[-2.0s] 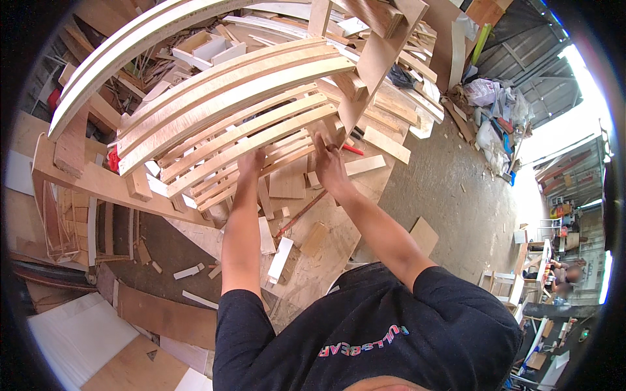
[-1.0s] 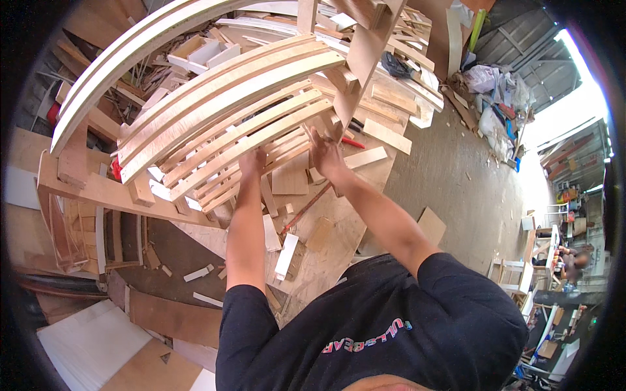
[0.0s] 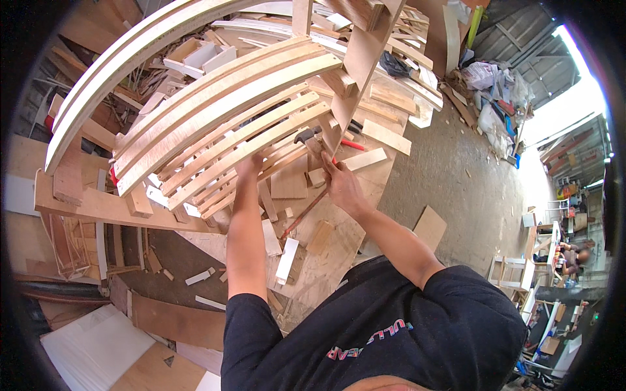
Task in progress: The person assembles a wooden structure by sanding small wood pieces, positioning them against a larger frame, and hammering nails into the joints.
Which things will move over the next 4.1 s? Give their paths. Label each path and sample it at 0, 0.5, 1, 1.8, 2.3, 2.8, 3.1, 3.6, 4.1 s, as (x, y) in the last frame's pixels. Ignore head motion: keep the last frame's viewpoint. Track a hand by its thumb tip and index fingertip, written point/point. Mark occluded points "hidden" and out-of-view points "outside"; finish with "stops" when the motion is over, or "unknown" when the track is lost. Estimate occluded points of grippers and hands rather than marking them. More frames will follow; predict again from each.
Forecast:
hammer with wooden handle: (319, 154) (334, 167) (337, 195) (400, 198) (383, 207) (379, 208) (375, 210) (375, 222) (374, 223)
long thin plywood strip: (268, 164) (268, 168) (266, 177) (334, 251) (339, 251) (338, 250) stops
left hand: (264, 142)/(248, 133) (256, 149)/(255, 138) (266, 180)/(271, 164) (343, 240)/(339, 229) stops
right hand: (324, 171)/(323, 150) (341, 185)/(340, 161) (354, 211)/(349, 191) (405, 209)/(399, 201) (393, 216)/(385, 198) (391, 215)/(380, 199) (389, 218)/(376, 205) (391, 229)/(379, 215) (389, 229)/(377, 216)

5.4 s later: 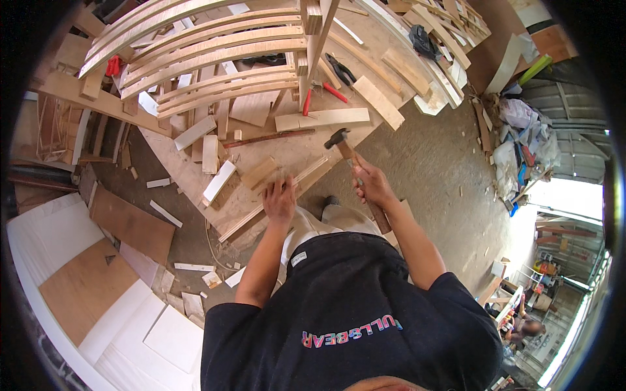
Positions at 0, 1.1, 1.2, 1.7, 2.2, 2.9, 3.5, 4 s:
hammer with wooden handle: (351, 161) (330, 178) (326, 179) (328, 178) (348, 162) (335, 166) (315, 170) (311, 174)
long thin plywood strip: (276, 198) (276, 200) (276, 200) (275, 199) (268, 197) (246, 214) (248, 216) (256, 223)
left hand: (294, 187)/(290, 176) (293, 188)/(291, 177) (293, 188)/(291, 177) (295, 188)/(290, 178) (284, 189)/(283, 180) (265, 191)/(266, 177) (281, 179)/(280, 180) (286, 181)/(284, 182)
right hand: (359, 166)/(355, 152) (339, 195)/(329, 176) (338, 195)/(328, 177) (338, 196)/(328, 177) (350, 179)/(353, 157) (342, 184)/(342, 161) (325, 184)/(320, 163) (322, 189)/(315, 166)

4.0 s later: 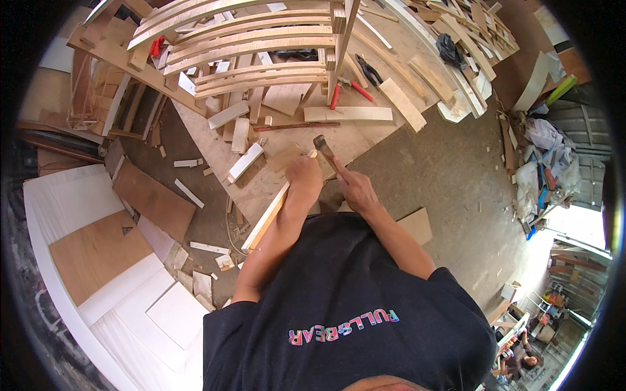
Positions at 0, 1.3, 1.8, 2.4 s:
long thin plywood strip: (276, 203) (264, 204) (282, 194) (293, 184)
left hand: (309, 167)/(307, 169) (302, 170)/(302, 166) (296, 180)/(299, 165) (302, 178)/(303, 165)

